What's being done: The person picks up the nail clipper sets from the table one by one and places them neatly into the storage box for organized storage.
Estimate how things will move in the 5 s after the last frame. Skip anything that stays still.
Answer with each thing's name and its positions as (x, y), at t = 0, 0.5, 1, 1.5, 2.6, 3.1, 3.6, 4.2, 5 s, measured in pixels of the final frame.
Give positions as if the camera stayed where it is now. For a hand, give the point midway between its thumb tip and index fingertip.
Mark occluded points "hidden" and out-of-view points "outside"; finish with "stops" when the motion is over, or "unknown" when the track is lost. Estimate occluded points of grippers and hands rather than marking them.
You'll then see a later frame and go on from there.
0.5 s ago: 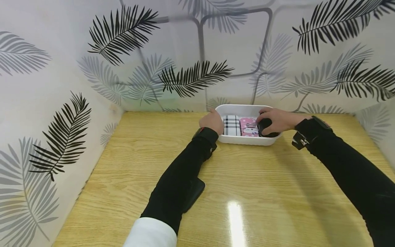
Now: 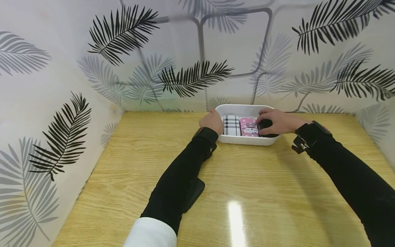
mint green nail clipper case: hidden hidden (195, 162) (195, 162) (205, 148) (241, 124) (251, 125) stops
left hand: (215, 117) (216, 115) (216, 117) (205, 140) (211, 149) (242, 125) (252, 125) stops
right hand: (254, 128) (272, 117) (272, 123) stops

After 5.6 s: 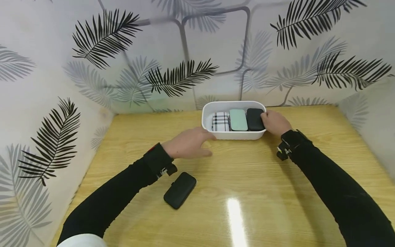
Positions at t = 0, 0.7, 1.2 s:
black nail clipper case: (180, 190) (187, 188) (211, 124)
left hand: (214, 146) (194, 185) (217, 127)

